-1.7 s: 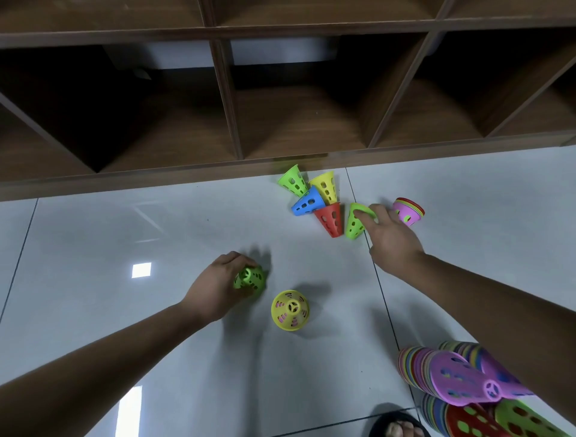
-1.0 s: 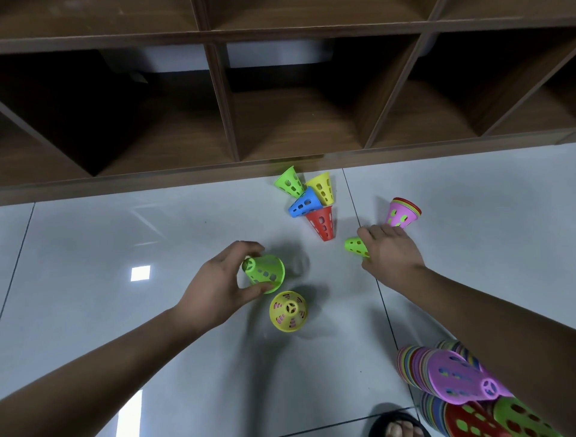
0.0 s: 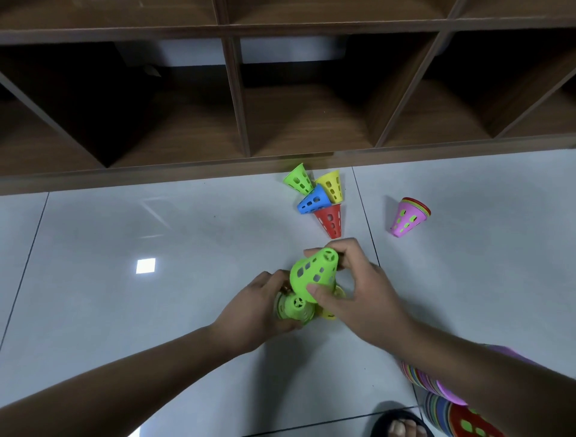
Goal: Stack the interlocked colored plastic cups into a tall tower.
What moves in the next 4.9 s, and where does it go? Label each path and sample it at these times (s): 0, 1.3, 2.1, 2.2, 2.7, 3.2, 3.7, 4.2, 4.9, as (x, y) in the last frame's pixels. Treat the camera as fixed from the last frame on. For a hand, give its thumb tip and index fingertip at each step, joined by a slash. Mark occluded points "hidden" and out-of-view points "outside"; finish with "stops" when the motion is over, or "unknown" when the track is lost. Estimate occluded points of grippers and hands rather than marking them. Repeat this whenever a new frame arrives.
green plastic cup: (314, 274) (296, 312) (296, 312) (296, 312) (296, 312) hidden hidden hidden hidden
yellow plastic cup: (331, 305) (341, 295) (326, 282) (326, 281) (307, 293) hidden hidden hidden hidden
blue plastic cup: (314, 200) (326, 203) (277, 234) (278, 238) (260, 242) (300, 301) (298, 313) stops
red plastic cup: (330, 220) (330, 220) (330, 220) (330, 220) (330, 220) (330, 220) (315, 253) (325, 270) (318, 272)
green plastic cup: (300, 179) (300, 179) (248, 195) (248, 202) (244, 217) (244, 217) (244, 217) (247, 215) (244, 251)
left hand: (301, 324)/(293, 282) (306, 212)/(333, 194) (271, 247)/(274, 217) (268, 250)/(275, 227) (265, 260)/(258, 236) (300, 316)/(297, 282) (296, 334)/(297, 289) (240, 236)/(243, 204) (253, 266)/(241, 250)
right hand: (311, 289)/(323, 259) (345, 302)/(335, 288) (326, 292)/(325, 268) (325, 291)/(328, 265) (309, 301)/(307, 277) (322, 324)/(308, 288) (332, 269)/(321, 242) (321, 269)/(328, 253) (314, 269)/(329, 237)

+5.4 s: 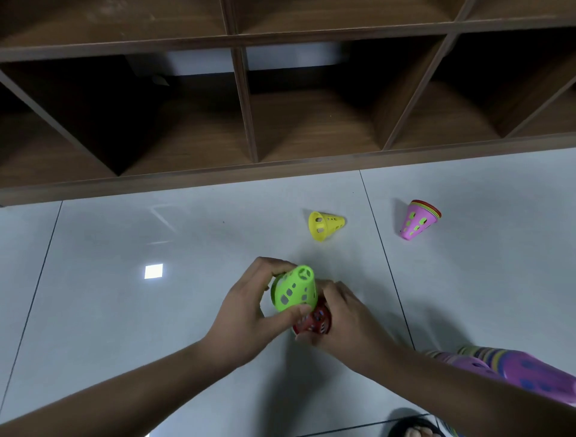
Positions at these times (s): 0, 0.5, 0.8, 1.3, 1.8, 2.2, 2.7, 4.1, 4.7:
green plastic cup: (294, 289) (307, 319) (305, 319) (305, 319) (305, 319) (305, 319) (305, 319) hidden hidden
yellow plastic cup: (325, 225) (325, 225) (325, 225) (338, 202) (316, 232) (313, 246) (325, 259) hidden hidden
short pink-topped cup stack: (419, 220) (419, 220) (419, 220) (422, 222) (382, 263) (354, 277) (350, 284) (316, 319) (336, 346)
left hand: (305, 308)/(297, 274) (311, 337)/(311, 299) (310, 283)/(310, 260) (313, 216)/(334, 187) (297, 240)/(302, 226) (308, 263)/(305, 235) (320, 279)/(310, 248) (309, 340)/(304, 290) (327, 363)/(328, 313)
right hand: (301, 339)/(307, 293) (347, 301)/(336, 272) (388, 252)/(384, 231) (443, 246)/(416, 214) (396, 272)/(374, 250) (352, 293)/(349, 266) (379, 296)/(359, 277) (307, 334)/(312, 294) (414, 387)/(411, 347)

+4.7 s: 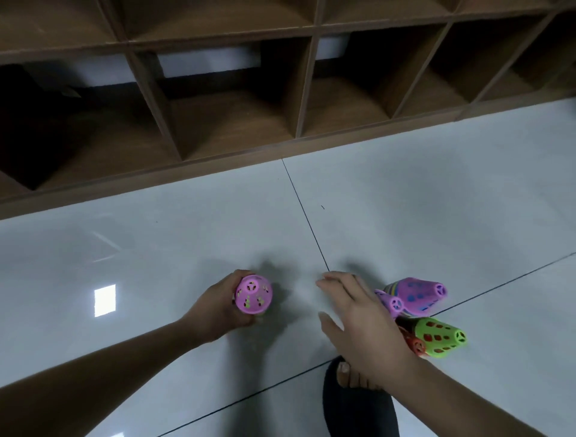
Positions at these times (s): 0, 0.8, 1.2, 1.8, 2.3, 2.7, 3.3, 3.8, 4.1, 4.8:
short pink-topped cup stack: (253, 295) (276, 309) (274, 319) (272, 319) (271, 319) (271, 319) (270, 322) (269, 321) (256, 318) hidden
red-topped cup stack: (413, 343) (391, 345) (388, 345) (384, 342) (410, 351) (394, 343) (381, 334) (347, 333) (298, 307) (272, 321)
left hand: (261, 322)/(257, 280) (278, 335)/(279, 289) (278, 352)/(277, 294) (273, 350)/(274, 303) (273, 350)/(274, 303) (270, 349)/(274, 304) (269, 350)/(268, 302) (270, 345)/(270, 303) (262, 341)/(262, 302) (265, 339)/(264, 304)
right hand: (325, 317)/(319, 286) (394, 361)/(411, 329) (381, 360)/(403, 324) (370, 361)/(389, 331) (385, 369)/(412, 344) (370, 359)/(395, 332) (361, 355)/(379, 326) (322, 359)/(340, 344) (274, 330)/(293, 304) (259, 346)/(270, 293)

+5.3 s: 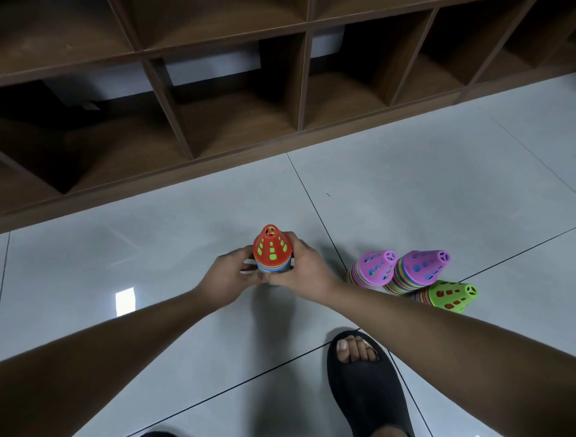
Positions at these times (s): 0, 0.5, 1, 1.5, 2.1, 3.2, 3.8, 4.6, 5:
red-topped cup stack: (273, 250) (288, 266) stops
pink-topped cup stack: (373, 269) (373, 269) (383, 269) (364, 269) (365, 247) (275, 227) (297, 232) stops
left hand: (268, 278)/(267, 252) (295, 321)/(292, 300) (385, 278)/(392, 246) (363, 269)/(374, 253) (361, 243)/(369, 223) (280, 226)/(274, 197) (417, 249)/(421, 225) (459, 293)/(469, 286) (452, 292)/(464, 285)
right hand: (263, 277)/(273, 237) (332, 299)/(332, 286) (361, 304)/(373, 284) (342, 297)/(357, 277) (347, 272)/(364, 263) (274, 264)/(286, 228) (389, 277)/(395, 269) (415, 316)/(436, 297) (426, 318)/(440, 305)

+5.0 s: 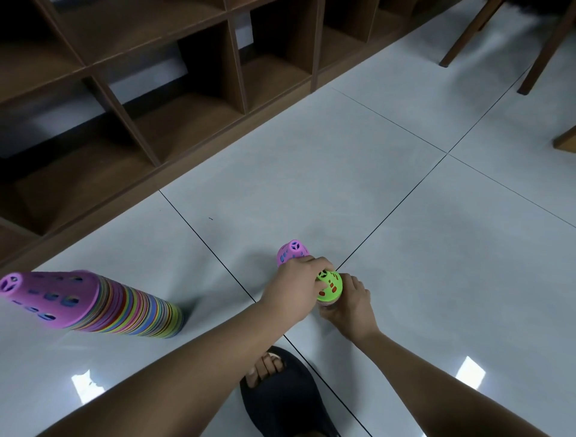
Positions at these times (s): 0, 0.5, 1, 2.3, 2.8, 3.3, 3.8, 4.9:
green-topped cup stack: (328, 287) (332, 267) (117, 199) (3, 280) stops
pink-topped cup stack: (292, 253) (292, 253) (292, 253) (292, 253) (293, 261) (288, 257) (285, 258) outside
left hand: (319, 279)/(329, 267) (323, 258)/(334, 237) (27, 187)/(21, 128) (165, 228)/(169, 198) (289, 250)/(294, 227) (273, 242)/(281, 230) (267, 244)/(276, 231) unknown
right hand: (321, 306)/(333, 287) (328, 296)/(340, 263) (168, 252)/(169, 189) (174, 287)/(186, 254) (295, 278)/(310, 254) (284, 290)/(296, 267) (283, 287)/(296, 272) outside

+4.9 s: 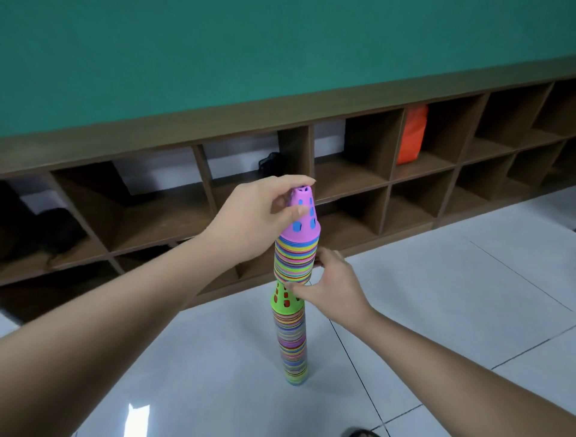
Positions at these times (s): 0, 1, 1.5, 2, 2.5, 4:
red-topped cup stack: (295, 368) (294, 362) (292, 355) (290, 353) (296, 346) (307, 222)
pink-topped cup stack: (292, 348) (291, 343) (286, 334) (282, 332) (283, 325) (267, 218)
green-topped cup stack: (288, 311) (284, 314) (274, 299) (266, 297) (262, 293) (210, 181)
pink-topped cup stack: (298, 234) (269, 263) (253, 246) (242, 245) (234, 243) (139, 98)
left hand: (303, 206)/(310, 179) (270, 244)/(271, 223) (253, 237)/(248, 209) (240, 235)/(234, 209) (231, 233)/(222, 210) (125, 144)/(120, 137)
right hand: (289, 285)/(301, 258) (287, 369)/(304, 340) (292, 382)/(298, 366) (294, 380)/(304, 365) (304, 375)/(308, 358) (330, 217)/(326, 207)

